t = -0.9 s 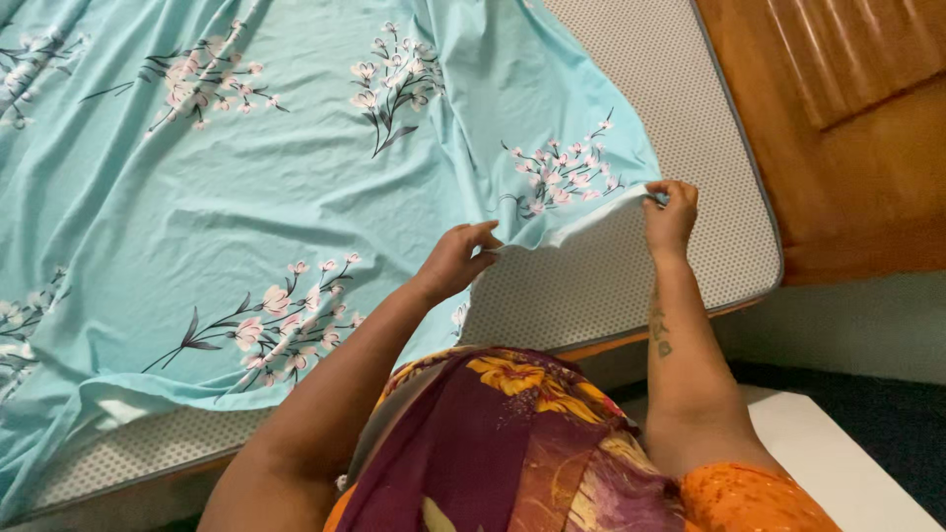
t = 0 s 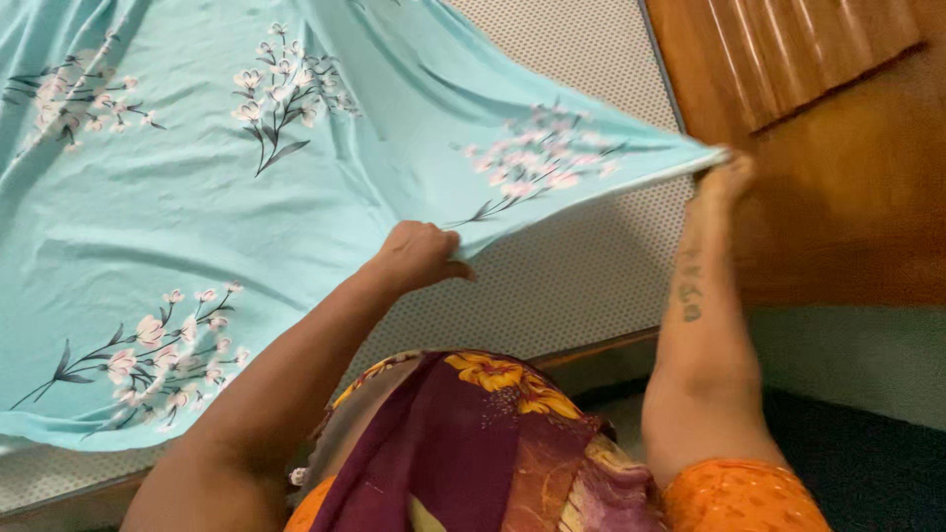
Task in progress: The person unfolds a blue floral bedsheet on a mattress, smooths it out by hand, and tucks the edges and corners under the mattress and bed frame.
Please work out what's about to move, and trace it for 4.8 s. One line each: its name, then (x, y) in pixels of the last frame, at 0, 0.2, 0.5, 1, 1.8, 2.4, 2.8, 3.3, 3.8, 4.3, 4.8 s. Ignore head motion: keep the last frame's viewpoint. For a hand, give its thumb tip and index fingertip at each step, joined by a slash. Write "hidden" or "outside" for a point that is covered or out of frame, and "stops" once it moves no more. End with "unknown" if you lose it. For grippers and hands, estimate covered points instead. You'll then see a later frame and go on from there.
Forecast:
blue floral bedsheet: (251, 185) (281, 172) (307, 152) (343, 130) (390, 13) outside outside outside outside outside outside
left hand: (471, 279)/(443, 256) (511, 257)/(503, 248) (496, 271)/(521, 262) (510, 277)/(524, 276) (590, 199)/(626, 180) (626, 78)/(642, 75) (659, 121)/(691, 114) (630, 191)/(664, 178) (639, 198)/(678, 185) (645, 196)/(678, 182) (604, 193)/(637, 185)
right hand: (731, 147)/(730, 144) (908, 91)/(905, 94) (803, 170)/(800, 162) (711, 232)/(708, 214) (709, 251)/(719, 244) (656, 205)/(669, 203) (649, 170)/(655, 166) (636, 183)/(648, 174) (645, 191)/(637, 174) (643, 190)/(640, 172) (606, 195)/(615, 192)

